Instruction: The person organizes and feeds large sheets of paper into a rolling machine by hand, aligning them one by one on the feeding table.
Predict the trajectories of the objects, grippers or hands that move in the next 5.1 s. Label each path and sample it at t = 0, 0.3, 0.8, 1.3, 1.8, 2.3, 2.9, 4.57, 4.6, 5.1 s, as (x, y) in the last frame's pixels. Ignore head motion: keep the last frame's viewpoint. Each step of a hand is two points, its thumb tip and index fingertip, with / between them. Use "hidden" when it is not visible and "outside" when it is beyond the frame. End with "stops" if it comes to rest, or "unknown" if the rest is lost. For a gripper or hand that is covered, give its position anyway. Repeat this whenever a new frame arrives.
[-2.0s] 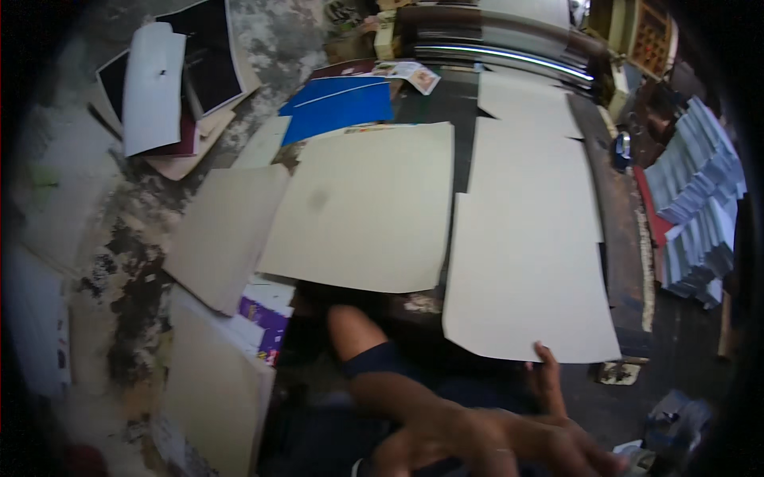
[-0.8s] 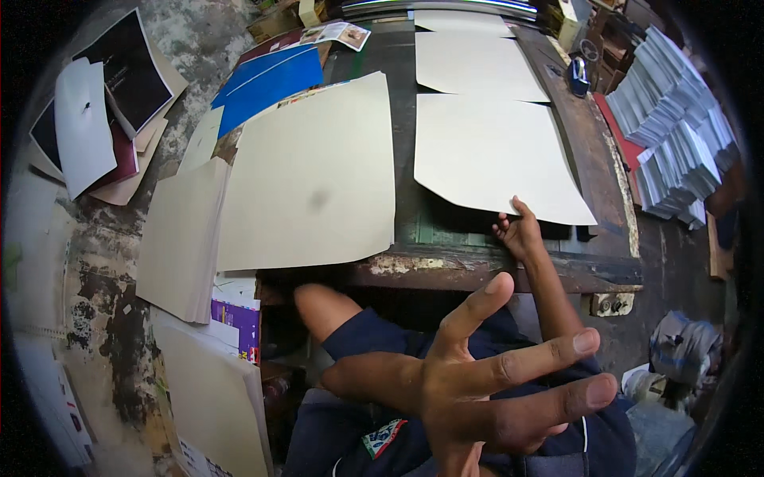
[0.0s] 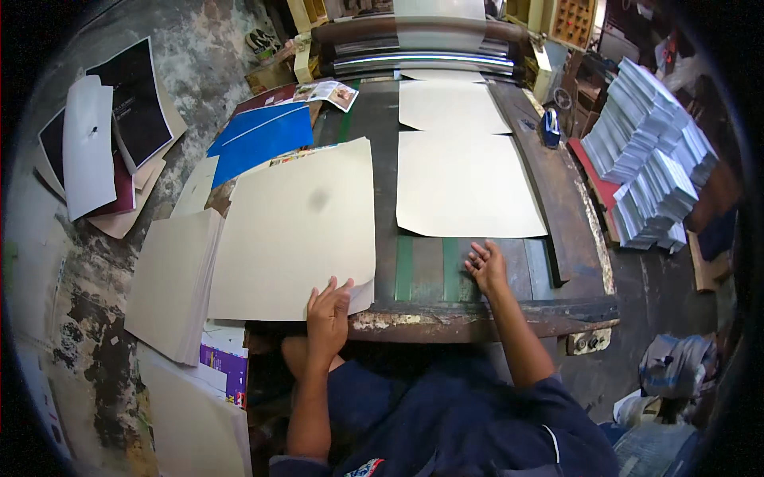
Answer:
large cream paper sheet: (298, 233) (312, 217) (471, 261) (474, 231) (463, 99) stops
large cream paper sheet: hidden hidden (299, 233) (299, 233) (408, 205) (468, 291) (472, 266) (482, 142) stops
large cream paper sheet: hidden hidden hidden hidden hidden (318, 236) (318, 236) (393, 217) (417, 217) (476, 262)
left hand: (346, 293)/(346, 283) (328, 290)/(340, 296) (372, 317)/(359, 282) (362, 297)/(357, 286) (381, 305)/(377, 304) (404, 353)/(405, 353) (416, 311)/(415, 310) (359, 315)/(370, 311) (369, 323)/(379, 318) (355, 315)/(347, 292)
right hand: (488, 240)/(483, 239) (481, 248)/(464, 242) (475, 314)/(465, 321) (476, 285)/(464, 293) (648, 364)/(595, 407) outside outside (469, 281)/(456, 297) (468, 284)/(456, 298) (466, 327)/(451, 335)

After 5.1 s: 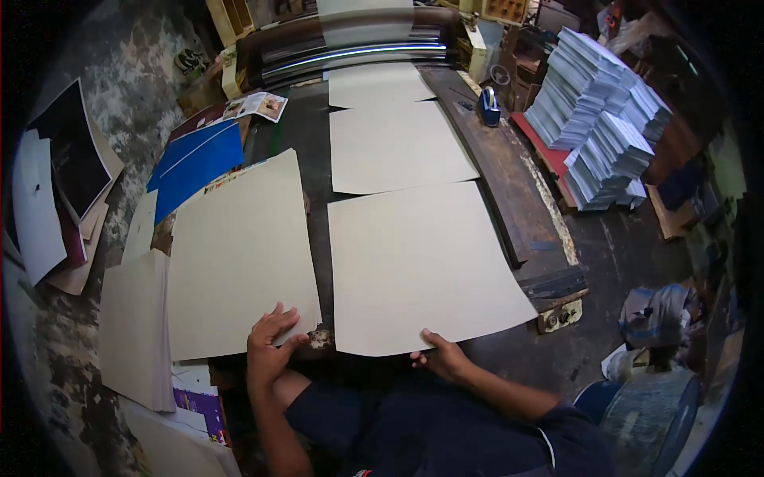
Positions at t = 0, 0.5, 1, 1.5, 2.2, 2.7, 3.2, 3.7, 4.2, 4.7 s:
large cream paper sheet: (418, 268) (418, 236) (386, 127) stops
large cream paper sheet: (241, 262) (241, 262) (278, 240) (410, 263) (413, 263) (377, 79) stops
large cream paper sheet: hidden hidden hidden (252, 273) (252, 273) (252, 273) (256, 266) (324, 237) (419, 289) (432, 254)
left hand: (308, 337)/(296, 316) (299, 319)/(294, 311) (307, 321)/(313, 312) (372, 352)/(372, 348) (362, 316)/(366, 308) (358, 343)/(357, 325) (288, 325)/(286, 317) (331, 315)/(335, 314) (340, 344)/(352, 340) (352, 302)/(363, 300)
right hand: (427, 327)/(413, 338) (435, 278)/(413, 290) (471, 275)/(446, 269) (470, 336)/(490, 295) outside outside outside outside outside/(609, 466) (625, 464)/(620, 449)

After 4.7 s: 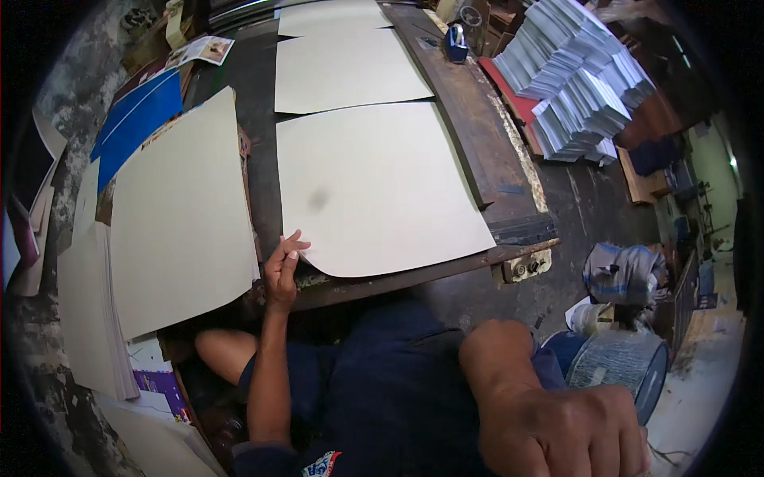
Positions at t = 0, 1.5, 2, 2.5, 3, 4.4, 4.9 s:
large cream paper sheet: (376, 191) (300, 20) (300, 20) (300, 20) (300, 20) (300, 20) hidden
large cream paper sheet: (181, 221) (140, 206) (326, 177) (365, 155) (322, 50) stops
large cream paper sheet: hidden hidden (161, 221) (165, 215) (165, 211) (368, 185) (335, 27)
left hand: (293, 252)/(306, 249) (182, 291)/(193, 289) (270, 301)/(253, 274) (241, 290)/(231, 273) (172, 293)/(178, 278) (246, 294)/(229, 271) (226, 275)/(222, 267)
right hand: outside/(618, 448) (343, 234)/(336, 222) (367, 251)/(354, 269) (363, 224)/(345, 241) (386, 237)/(375, 235) (386, 253)/(364, 270) (393, 225)/(371, 235)

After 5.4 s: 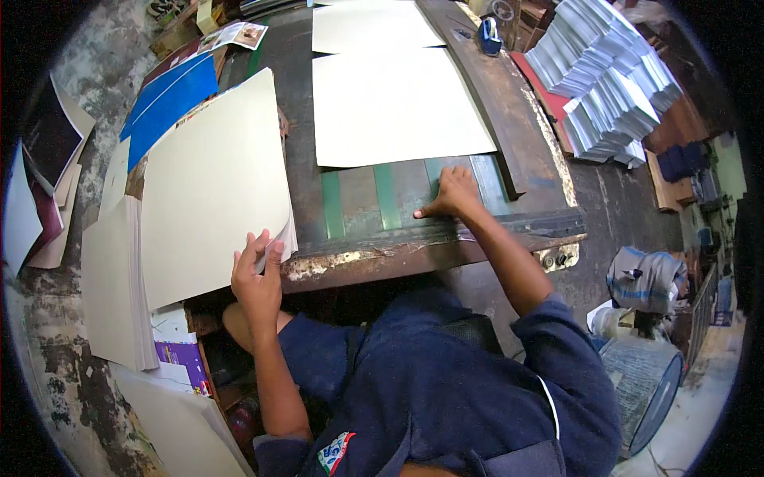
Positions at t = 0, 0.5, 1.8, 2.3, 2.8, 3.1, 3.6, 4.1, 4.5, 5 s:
large cream paper sheet: (217, 193) (237, 172) (411, 129) (406, 57) stops
large cream paper sheet: hidden hidden (212, 159) (406, 165) (401, 203) (468, 200) (463, 172) (436, 127) (414, 85) (356, 36)
left hand: (277, 243)/(268, 237) (275, 252)/(280, 247) (261, 246)/(274, 252) (368, 312)/(365, 286) outside unknown
right hand: (421, 213)/(447, 180) (410, 192)/(409, 190) (425, 186)/(409, 196) (426, 221)/(413, 233) (427, 277)/(412, 291) (417, 284)/(395, 293) (404, 225)/(381, 236) (396, 166)/(375, 173) (397, 132)/(380, 139) (402, 145)/(394, 145)

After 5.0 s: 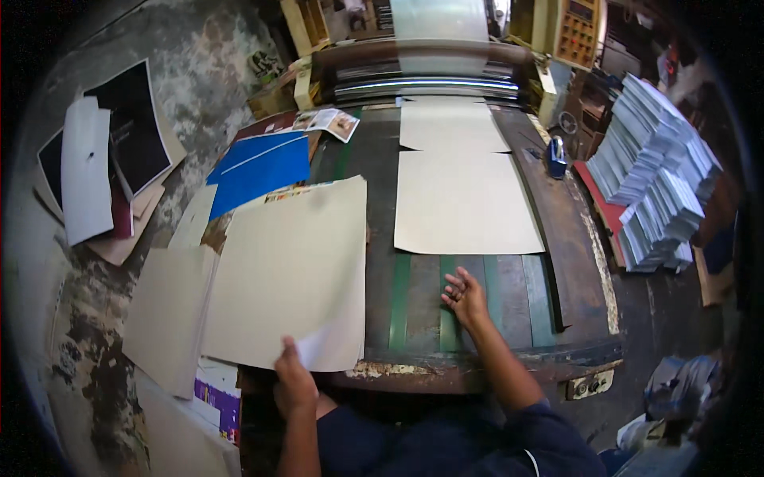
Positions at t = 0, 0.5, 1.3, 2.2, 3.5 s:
large cream paper sheet: (289, 274) (457, 280) (417, 212) stops
large cream paper sheet: hidden (285, 277) (258, 305) (464, 319) (454, 213)
large cream paper sheet: hidden hidden hidden (287, 283) (459, 320)
left hand: (299, 343)/(318, 343) (369, 377)/(356, 346) (341, 358)/(341, 358) (345, 361)/(336, 345) (363, 366)/(340, 331)
right hand: (468, 271)/(460, 269) (467, 340)/(460, 346) (487, 314)/(476, 316) (486, 383)/(474, 390) (506, 369)/(494, 374)

